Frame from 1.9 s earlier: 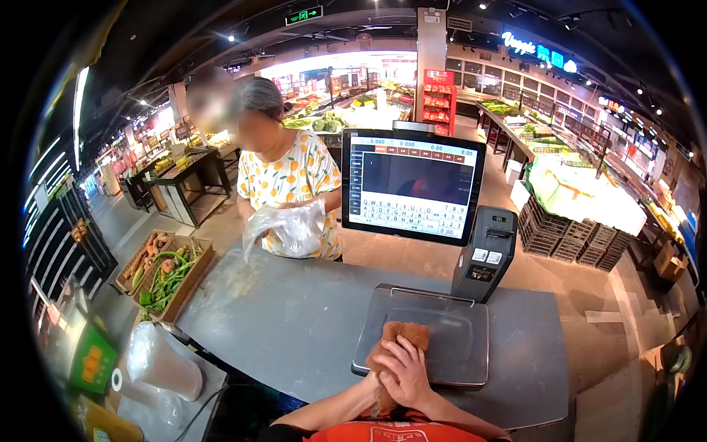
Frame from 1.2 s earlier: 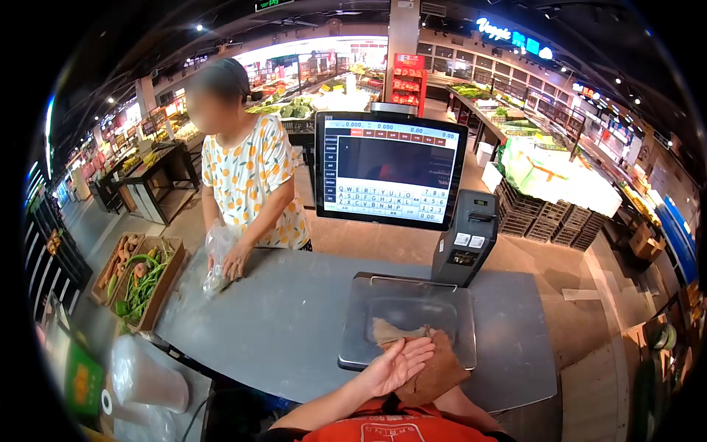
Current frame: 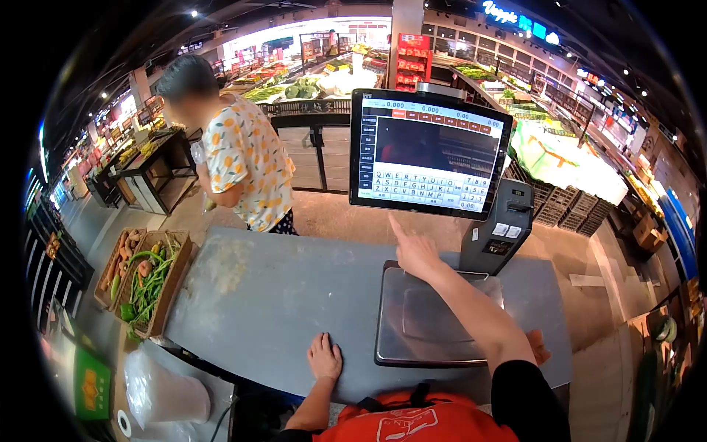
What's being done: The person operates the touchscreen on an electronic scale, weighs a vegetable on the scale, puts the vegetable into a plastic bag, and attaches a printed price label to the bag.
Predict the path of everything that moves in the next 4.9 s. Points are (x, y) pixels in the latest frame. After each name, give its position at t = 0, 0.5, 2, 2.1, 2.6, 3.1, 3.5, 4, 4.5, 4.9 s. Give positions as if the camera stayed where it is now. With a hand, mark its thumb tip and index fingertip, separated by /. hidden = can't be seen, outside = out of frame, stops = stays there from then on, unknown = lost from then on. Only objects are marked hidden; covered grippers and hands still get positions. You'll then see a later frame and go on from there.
brown cleaning cloth: (537, 347) (537, 347) (537, 347) (537, 347) (537, 347) (537, 347) (525, 351) (522, 354) (522, 354) (517, 359)
right hand: (408, 250)/(395, 214) (392, 224)/(381, 190) (400, 217)/(393, 183) (400, 217)/(393, 184) (399, 277)/(395, 279) (456, 307)/(453, 306) (528, 345)/(537, 341) (515, 366)/(526, 360) (508, 374)/(520, 367) (512, 362)/(522, 358)

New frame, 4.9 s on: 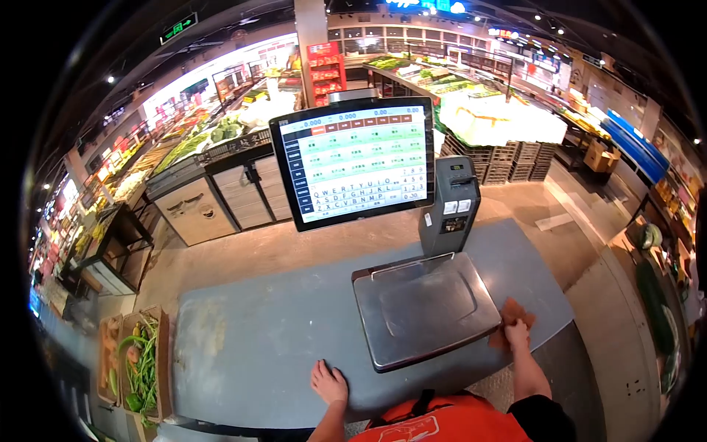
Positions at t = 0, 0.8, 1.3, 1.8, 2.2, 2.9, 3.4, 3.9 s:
brown cleaning cloth: (511, 320) (542, 299) stops
right hand: (508, 325)/(516, 317) (413, 232)/(401, 201) (412, 228)/(399, 197) (409, 229)/(399, 197) (412, 222)/(404, 190) (457, 283)/(454, 281) (510, 343)/(518, 329) (511, 341)/(519, 329)

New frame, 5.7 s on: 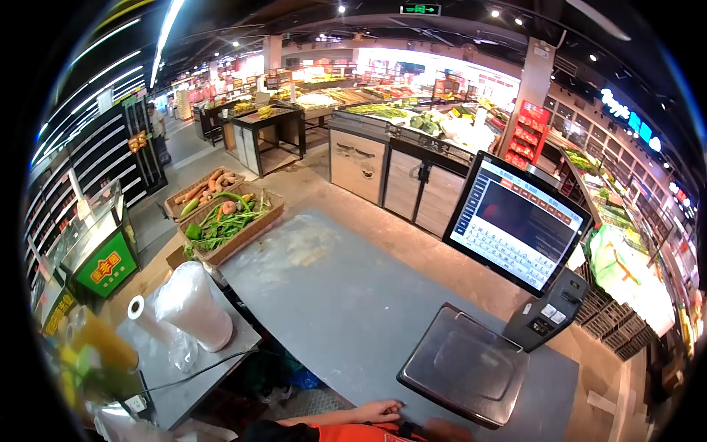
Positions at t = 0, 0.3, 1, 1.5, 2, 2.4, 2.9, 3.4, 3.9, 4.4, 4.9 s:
brown cleaning cloth: (444, 430) (422, 411) (360, 367) (332, 346) (298, 357) (311, 323) stops
left hand: (401, 422)/(405, 408) (408, 428)/(418, 407) (340, 359)/(339, 355) (335, 361)/(326, 352) (295, 354)/(292, 353) (331, 352)/(326, 338) (342, 359)/(337, 351) stops
right hand: (433, 438)/(435, 438) (410, 422)/(407, 423) (463, 441)/(464, 438) (474, 441)/(486, 438) (482, 438)/(495, 437) (489, 439)/(497, 441) stops

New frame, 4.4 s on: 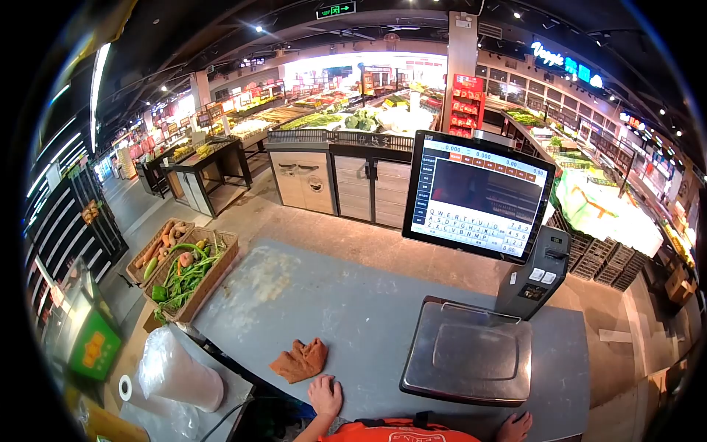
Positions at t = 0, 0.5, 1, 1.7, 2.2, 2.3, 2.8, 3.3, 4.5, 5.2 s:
brown cleaning cloth: (300, 360) (300, 360) (300, 360) (300, 360) (300, 360) (300, 360) (298, 360) (313, 365) (354, 409) (346, 419)
left hand: (337, 385)/(332, 379) (337, 385)/(332, 379) (337, 385)/(332, 379) (337, 385)/(332, 379) (337, 385)/(332, 379) (337, 385)/(332, 380) (329, 361)/(316, 349) (332, 366)/(320, 357) (321, 366)/(346, 363) (326, 398)/(350, 405)

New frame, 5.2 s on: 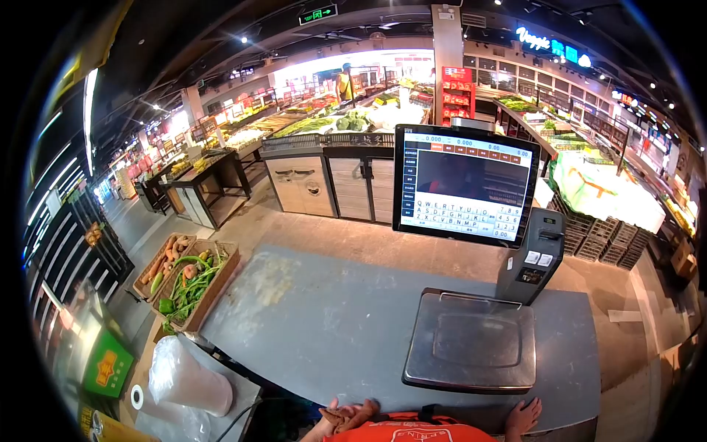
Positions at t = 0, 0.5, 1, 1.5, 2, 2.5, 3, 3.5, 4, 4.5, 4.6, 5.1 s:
brown cleaning cloth: (352, 415) (323, 378) (353, 379) (345, 363) (305, 338) (292, 346) (313, 342) (312, 344) (324, 357) stops
left hand: (331, 395)/(355, 401) (288, 361)/(308, 358) (342, 358)/(344, 356) (344, 354)/(337, 336) (265, 338)/(295, 318) (285, 328)/(292, 328) (316, 351)/(310, 343) (327, 353)/(315, 341) (327, 369)/(325, 351) (334, 356)/(319, 343) (335, 357)/(321, 343) (334, 366)/(327, 346)

